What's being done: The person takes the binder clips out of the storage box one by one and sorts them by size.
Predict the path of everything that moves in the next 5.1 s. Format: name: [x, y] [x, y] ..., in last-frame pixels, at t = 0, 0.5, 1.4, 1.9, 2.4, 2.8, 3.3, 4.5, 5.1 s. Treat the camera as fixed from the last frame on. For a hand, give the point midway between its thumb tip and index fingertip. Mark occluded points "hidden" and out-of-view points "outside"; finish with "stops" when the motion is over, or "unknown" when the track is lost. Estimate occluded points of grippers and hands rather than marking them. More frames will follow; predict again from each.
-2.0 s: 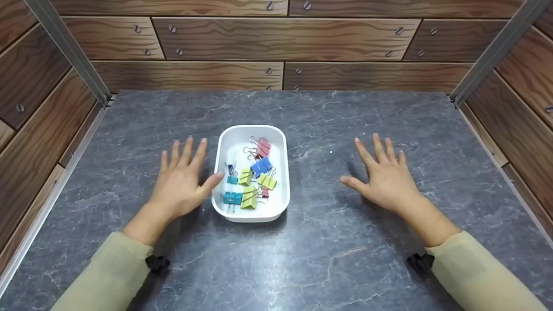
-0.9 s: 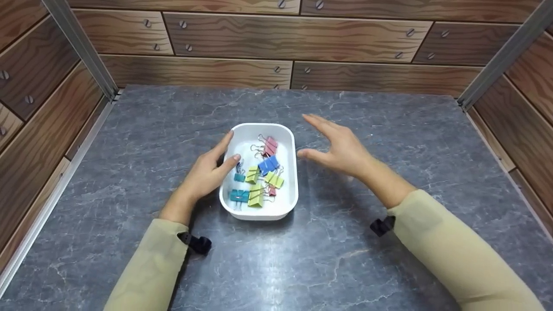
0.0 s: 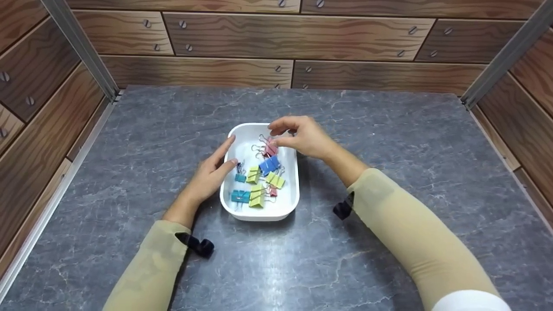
large blue binder clip: [270, 165] [270, 165] [270, 166] [271, 166] [273, 147] [303, 125] [319, 134] [315, 145] [315, 146]
right hand: [278, 141] [271, 149] [271, 156] [273, 156] [282, 135] [315, 113] [329, 123] [325, 133] [326, 133]

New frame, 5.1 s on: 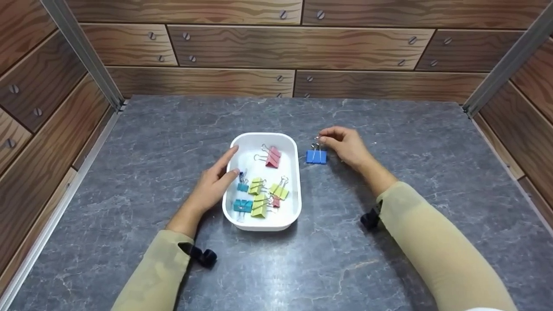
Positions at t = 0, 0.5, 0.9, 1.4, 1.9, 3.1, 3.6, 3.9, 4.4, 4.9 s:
large pink binder clip: [273, 157] [273, 157] [273, 157] [273, 157] [273, 157] [273, 159] [273, 162] [274, 162] [273, 163] [271, 144]
right hand: [327, 141] [327, 130] [306, 128] [287, 134] [274, 143] [270, 152] [271, 155] [272, 156] [271, 157] [278, 135]

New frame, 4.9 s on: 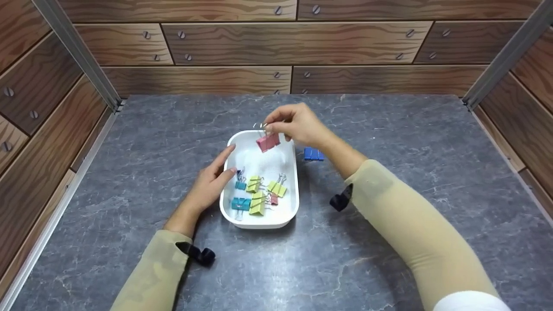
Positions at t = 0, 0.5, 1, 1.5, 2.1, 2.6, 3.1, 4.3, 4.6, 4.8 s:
large pink binder clip: [268, 142] [306, 128] [335, 138] [346, 145] [342, 150] [339, 153] stops
right hand: [275, 133] [314, 117] [343, 126] [354, 133] [351, 139] [349, 142] [349, 143] [329, 130] [300, 152] [286, 169]

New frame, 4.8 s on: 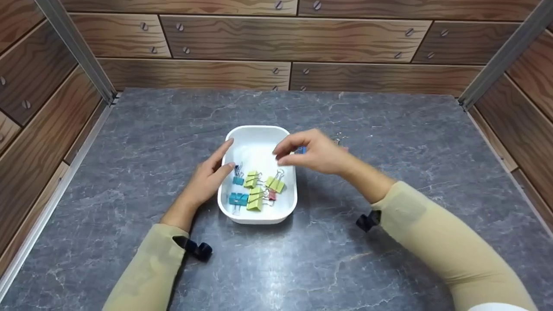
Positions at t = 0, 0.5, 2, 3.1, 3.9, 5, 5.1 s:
large yellow binder clip: [255, 200] [255, 200] [255, 200] [266, 199] [269, 189] [301, 160] [311, 157]
right hand: [285, 164] [272, 190] [272, 202] [271, 194] [270, 179] [305, 148] [316, 143]

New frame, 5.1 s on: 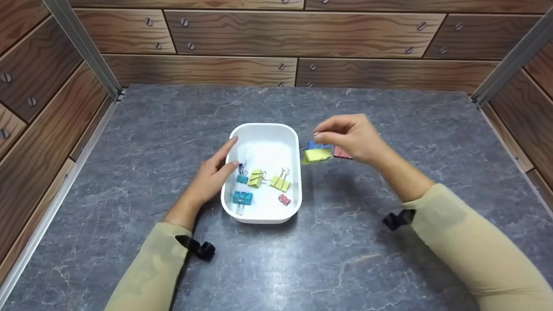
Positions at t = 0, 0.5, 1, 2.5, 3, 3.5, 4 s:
large yellow binder clip: [317, 155] [363, 145] [373, 148] [372, 153] stops
right hand: [322, 142] [369, 129] [379, 133] [377, 139] [377, 141] [381, 139] [372, 126]

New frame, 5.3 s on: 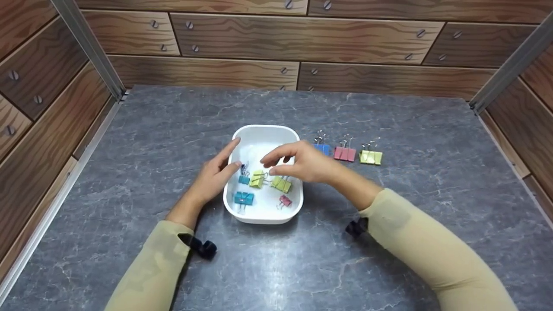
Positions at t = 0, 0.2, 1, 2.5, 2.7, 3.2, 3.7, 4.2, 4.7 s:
medium yellow binder clip: [257, 179] [257, 179] [257, 179] [258, 177] [259, 177] [258, 165] [277, 157] [313, 155] [326, 163]
right hand: [275, 172] [273, 174] [273, 179] [273, 185] [273, 184] [274, 166] [290, 151] [321, 146] [333, 153]

